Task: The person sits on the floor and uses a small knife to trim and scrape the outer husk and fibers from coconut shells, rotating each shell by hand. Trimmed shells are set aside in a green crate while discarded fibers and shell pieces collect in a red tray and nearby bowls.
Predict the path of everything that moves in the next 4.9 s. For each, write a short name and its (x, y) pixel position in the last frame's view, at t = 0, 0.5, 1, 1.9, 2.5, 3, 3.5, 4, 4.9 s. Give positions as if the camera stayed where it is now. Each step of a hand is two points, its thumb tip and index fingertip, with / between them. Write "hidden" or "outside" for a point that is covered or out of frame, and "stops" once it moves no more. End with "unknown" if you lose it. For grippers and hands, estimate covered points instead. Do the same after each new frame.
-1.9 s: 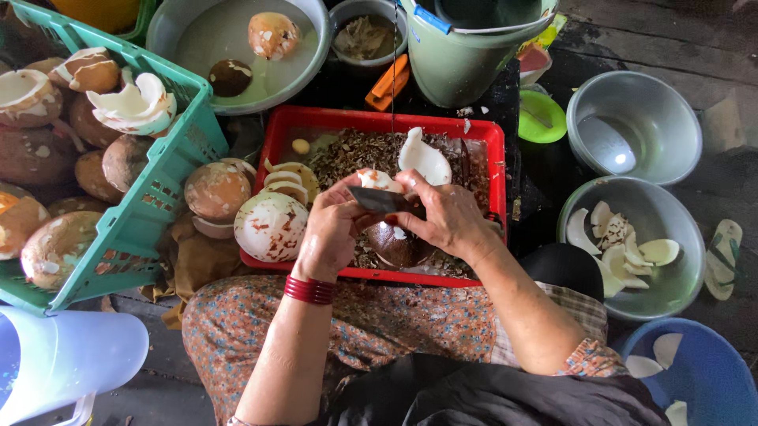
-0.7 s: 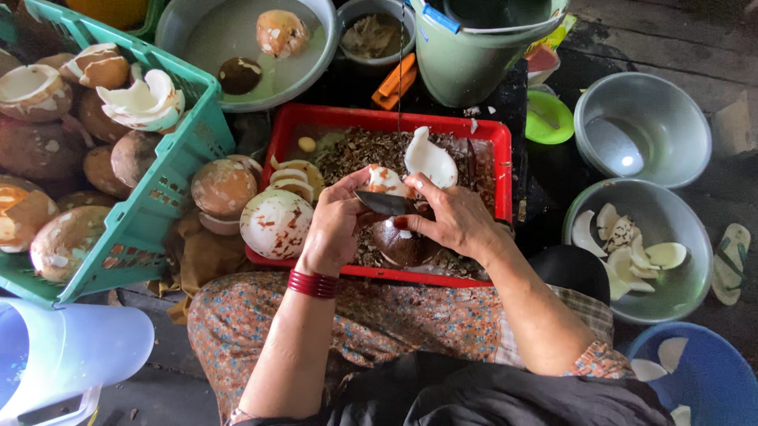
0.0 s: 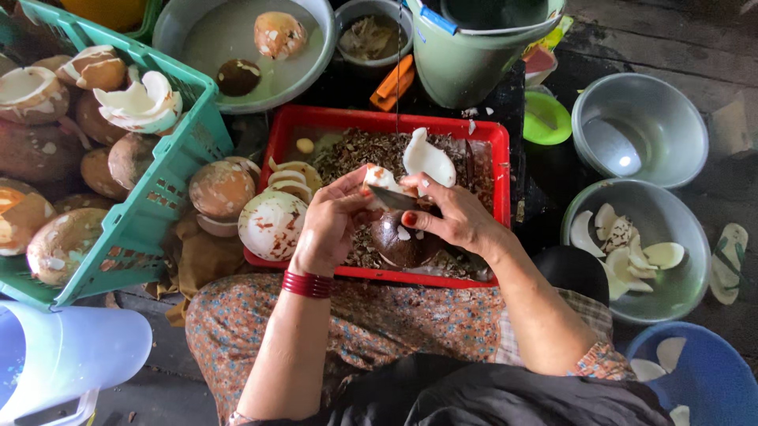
small white coconut piece: (380, 180) (378, 180) (391, 180) (398, 194) (397, 192) (390, 189) (394, 190) (399, 180) (401, 207)
wooden-handled knife: (397, 199) (395, 198) (395, 180) (396, 187) (394, 189) (458, 222) (412, 166) (394, 186) (399, 177)
left hand: (367, 193)/(374, 169) (364, 192)/(372, 168) (381, 183)/(382, 165) (390, 184)/(391, 167) (386, 185)/(388, 168) (388, 193)/(387, 167) (391, 191)/(391, 172) (393, 199)/(391, 164) (402, 202)/(404, 181)
right hand: (402, 218)/(402, 185) (402, 215)/(405, 186) (397, 201)/(412, 186) (400, 207)/(410, 166) (399, 210)/(411, 173) (429, 175)/(418, 164) (412, 185)/(422, 178) (400, 204)/(411, 161) (400, 196)/(415, 177)

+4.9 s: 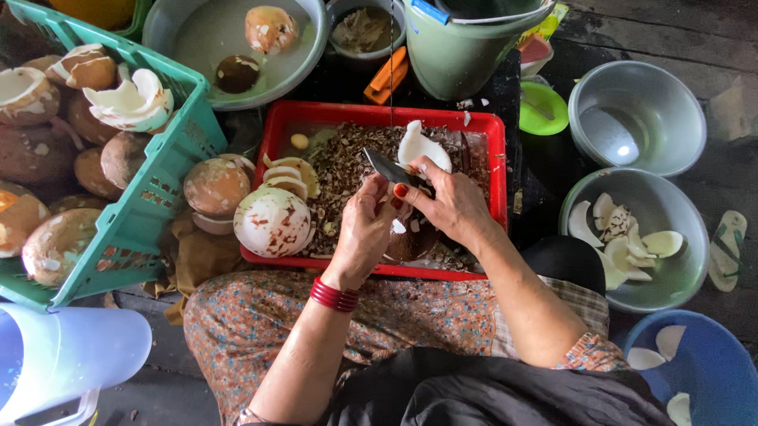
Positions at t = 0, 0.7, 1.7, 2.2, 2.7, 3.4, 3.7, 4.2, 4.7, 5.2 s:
small white coconut piece: (397, 201) (383, 170) (400, 194) (369, 135) (397, 124) (434, 111) (609, 226) (654, 215) (603, 252) (575, 209)
wooden-handled knife: (394, 172) (412, 164) (395, 163) hidden hidden (455, 214) stops
left hand: (398, 196)/(400, 175) (370, 176)/(357, 157) (411, 210)/(396, 158) (373, 162)/(359, 136) (289, 154)/(268, 140) (281, 157)/(264, 139) (318, 166)/(306, 147) (331, 200)/(321, 180) (390, 162)/(385, 131) (407, 145)/(407, 132)
right hand: (395, 191)/(411, 171) (424, 179)/(411, 184) (401, 186)/(407, 169) (379, 152)/(367, 113) (307, 89)/(309, 88) (447, 122)/(441, 93) (619, 215)/(611, 206) (662, 201)/(662, 191) (618, 237)/(611, 226) (597, 225)/(588, 199)

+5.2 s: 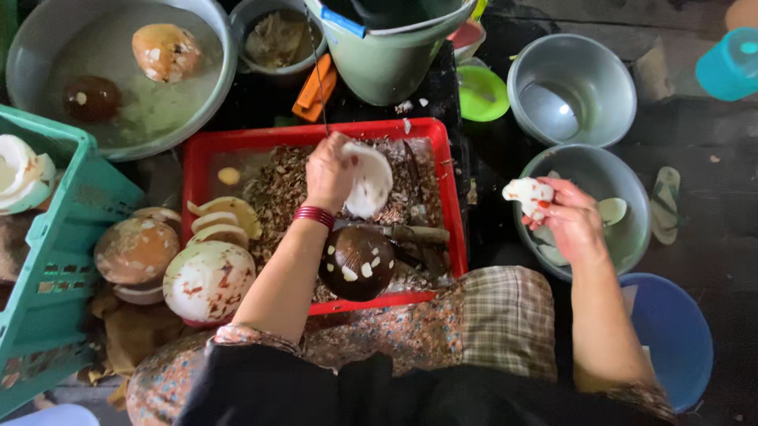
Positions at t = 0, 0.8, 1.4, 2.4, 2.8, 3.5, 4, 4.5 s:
wooden-handled knife: (405, 233) (400, 226) (392, 223) stops
coconut half, white inside with brown skin: (365, 179) (350, 272) (354, 266) (352, 274) (357, 272) (308, 267) (309, 279) (308, 273)
dark brown coconut shell: (358, 262) (358, 262) hidden hidden hidden (338, 262) hidden hidden
small dark peeler: (406, 256) (406, 256) (406, 256) (406, 256) (406, 256) (406, 256) (372, 220) (335, 181)
left hand: (351, 154)/(349, 140) (356, 268)/(356, 259) (365, 267)/(324, 208) (307, 244)/(301, 246) (394, 276)/(334, 205) (346, 254)/(290, 191) (353, 264)/(287, 197) (367, 272)/(294, 195)
right hand: (549, 209)/(538, 183) (411, 218)/(401, 201) (388, 212)/(373, 187) (382, 245)/(377, 198) (409, 202)/(397, 180) (331, 266)/(327, 228) (379, 234)/(384, 207) (356, 210)/(334, 193)

